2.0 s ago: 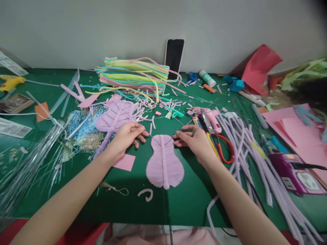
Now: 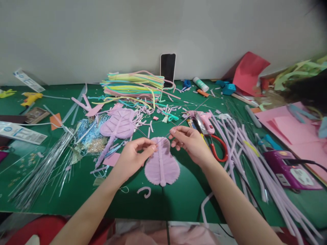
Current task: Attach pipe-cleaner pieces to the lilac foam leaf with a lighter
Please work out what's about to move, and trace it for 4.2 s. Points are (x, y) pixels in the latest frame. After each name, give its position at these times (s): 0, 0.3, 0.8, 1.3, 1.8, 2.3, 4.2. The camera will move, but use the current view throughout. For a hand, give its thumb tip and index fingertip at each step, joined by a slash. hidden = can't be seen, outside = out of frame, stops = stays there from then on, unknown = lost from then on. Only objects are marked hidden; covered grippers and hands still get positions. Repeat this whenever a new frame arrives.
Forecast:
lilac pear-shaped leaf: (162, 162) (162, 162) (162, 164) (162, 164) (161, 162) (158, 153) (168, 145)
thin metal wire: (156, 145) (157, 145) (150, 146) (145, 147) (140, 148) (144, 121) (152, 133)
left hand: (157, 146)/(157, 147) (158, 149)/(156, 150) (165, 128)/(164, 131) (148, 158)/(151, 153) (130, 147)/(137, 144) (139, 129)/(141, 130) (148, 132)/(149, 135)
right hand: (171, 131)/(171, 134) (170, 131)/(171, 134) (155, 150)/(161, 152) (158, 154)/(161, 158) (147, 137)/(150, 139) (155, 161)/(164, 160) unknown

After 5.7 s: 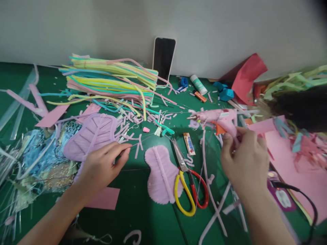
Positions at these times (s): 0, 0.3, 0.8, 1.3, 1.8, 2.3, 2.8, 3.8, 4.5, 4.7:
thin metal wire: (139, 142) (136, 143) (141, 143) (141, 154) stops
pink glue gun: (222, 120) (209, 125) (199, 134) (189, 143) (182, 145) (177, 146) (178, 145) (180, 146) stops
left hand: (127, 152)/(131, 149) (126, 150)/(130, 148) (129, 151)/(136, 146) (127, 154)/(135, 153) (128, 153)/(136, 153) (130, 153)/(137, 155) (129, 153)/(137, 155) stops
right hand: (227, 135)/(232, 128) (209, 137)/(211, 136) (189, 143)/(203, 140) (184, 155)/(194, 151) (180, 156)/(185, 149) (176, 157)/(179, 149) (176, 157)/(180, 150) (179, 158)/(182, 150) (180, 158)/(185, 151) (180, 159)/(185, 151)

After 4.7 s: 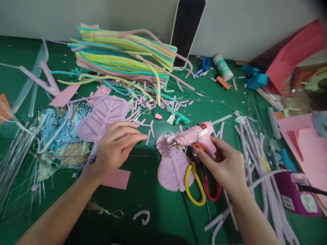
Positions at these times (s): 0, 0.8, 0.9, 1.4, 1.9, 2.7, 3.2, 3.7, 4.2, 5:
thin metal wire: (153, 142) (152, 142) (153, 142) (152, 142) (153, 146) (155, 148) (155, 149) (155, 149) (155, 149) (152, 142)
pink glue gun: (198, 135) (200, 137) (201, 137) (202, 137) (198, 137) (193, 138) (191, 138) (190, 138) (211, 126) (228, 128)
left hand: (138, 137)/(147, 139) (138, 138)/(147, 139) (138, 138)/(147, 139) (137, 138)/(146, 139) (137, 140)/(150, 144) (140, 143)/(152, 146) (140, 143)/(152, 146) (143, 144)/(153, 147) (141, 145)/(151, 146) (141, 142)/(146, 142)
right hand: (194, 149)/(199, 141) (196, 150)/(201, 144) (196, 150)/(201, 143) (198, 151)/(202, 144) (195, 149)/(199, 142) (190, 151)/(194, 143) (189, 151)/(192, 144) (187, 151)/(191, 143) (203, 136)/(212, 135) (217, 135)/(241, 134)

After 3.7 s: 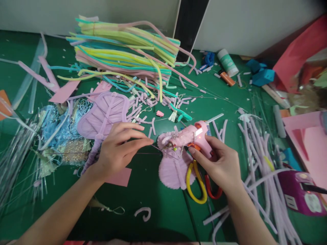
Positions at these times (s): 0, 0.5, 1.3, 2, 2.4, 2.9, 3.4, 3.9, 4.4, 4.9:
thin metal wire: (156, 147) (157, 147) (154, 140) stops
pink glue gun: (193, 135) (216, 123) (233, 126) (232, 124) stops
left hand: (144, 141)/(154, 144) (142, 143)/(152, 144) (142, 139)/(147, 140) stops
right hand: (189, 149)/(193, 141) (206, 134)/(214, 133) (220, 133)/(244, 132) (220, 134)/(249, 129) (217, 135)/(242, 129) (209, 137)/(223, 127) (183, 151)/(179, 144) (176, 153)/(172, 144) (174, 153)/(170, 145) (178, 151)/(176, 145)

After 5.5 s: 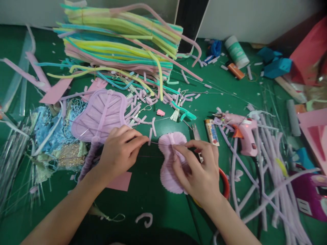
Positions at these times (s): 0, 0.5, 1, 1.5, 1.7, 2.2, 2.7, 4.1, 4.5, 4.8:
red and yellow scissors: (205, 169) (205, 169) (205, 169) (205, 169) (205, 169) (205, 169) (205, 169) (237, 189) (182, 199) (166, 196)
right hand: (177, 156)/(175, 148) (175, 156)/(171, 147) (173, 157)/(168, 146) (171, 157)/(163, 144) (171, 157)/(163, 144) (171, 157)/(163, 144) (171, 157)/(163, 142) (233, 206)/(211, 177) (185, 210)/(167, 205) (155, 200)/(152, 199)

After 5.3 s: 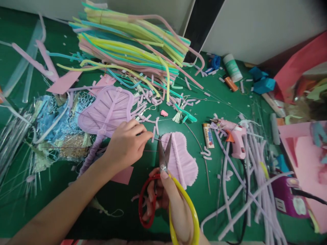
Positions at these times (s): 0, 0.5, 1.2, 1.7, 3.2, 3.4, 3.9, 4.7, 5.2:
red and yellow scissors: (164, 176) (163, 174) (165, 174) hidden (220, 151) stops
right hand: (160, 170)/(148, 175) (163, 168)/(146, 173) (167, 167)/(148, 178) unknown

